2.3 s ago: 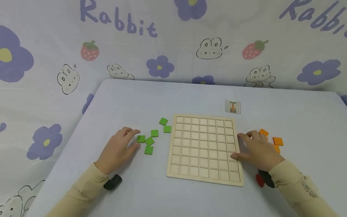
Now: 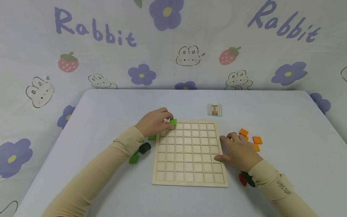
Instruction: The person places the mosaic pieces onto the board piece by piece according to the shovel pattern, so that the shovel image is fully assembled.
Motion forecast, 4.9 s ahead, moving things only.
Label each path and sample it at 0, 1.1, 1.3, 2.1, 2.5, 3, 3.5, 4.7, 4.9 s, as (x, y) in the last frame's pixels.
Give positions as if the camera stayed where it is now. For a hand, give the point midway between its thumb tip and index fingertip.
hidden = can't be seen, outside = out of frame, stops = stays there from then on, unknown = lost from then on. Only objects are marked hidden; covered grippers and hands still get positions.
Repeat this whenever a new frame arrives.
green square tile: (173, 122) (178, 126) stops
green square tile: hidden hidden hidden hidden hidden hidden (134, 150) (139, 140) (145, 134)
left hand: (176, 123) (181, 126) (181, 126) (182, 124) (168, 125) (148, 140) (142, 145) (150, 137) (154, 132)

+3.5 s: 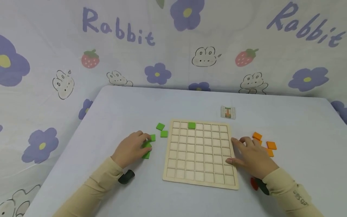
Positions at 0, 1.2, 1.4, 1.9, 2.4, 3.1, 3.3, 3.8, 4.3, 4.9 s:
green square tile: (147, 146) (154, 136) (160, 131) (177, 121) (192, 116) (199, 122) (199, 123) stops
left hand: (156, 142) (163, 134) (168, 129) (183, 122) (198, 116) (205, 122) (205, 124) (206, 126) stops

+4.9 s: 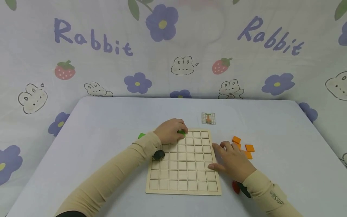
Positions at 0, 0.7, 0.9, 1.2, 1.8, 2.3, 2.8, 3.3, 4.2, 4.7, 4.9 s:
green square tile: (126, 168) (126, 168) (126, 168) (126, 168) (126, 168) (126, 167) (127, 168) (127, 168) (137, 153) (151, 137) (159, 134)
left hand: (188, 133) (177, 131) (167, 133) (154, 136) (138, 154) (137, 163) (137, 163) (138, 163) (147, 149) (159, 135) (166, 132)

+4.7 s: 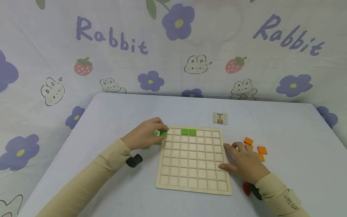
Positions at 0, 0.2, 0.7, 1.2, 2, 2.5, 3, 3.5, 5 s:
green square tile: (163, 134) (171, 131) (186, 128) (198, 126) (203, 132) stops
left hand: (171, 133) (178, 130) (191, 127) (203, 125) (208, 132) (208, 132) (207, 132) (207, 132) (171, 150)

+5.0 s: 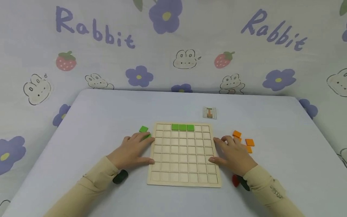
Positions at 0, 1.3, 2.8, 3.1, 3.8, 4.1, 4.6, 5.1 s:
orange square tile: (250, 142) (250, 142) (248, 141) (247, 140) (238, 133) (232, 130) (218, 130) (206, 128)
right hand: (211, 145) (237, 140) (243, 139) (242, 138) (235, 133) (229, 131) (216, 129) (204, 128)

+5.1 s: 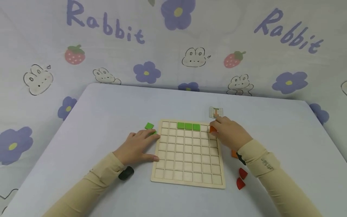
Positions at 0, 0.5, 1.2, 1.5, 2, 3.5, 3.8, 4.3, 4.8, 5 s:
orange square tile: (213, 129) (204, 129) (193, 131) (188, 132) stops
right hand: (211, 128) (203, 128) (192, 129) (188, 130) (187, 130) (187, 131) (188, 131) (199, 126) (219, 128) (226, 130)

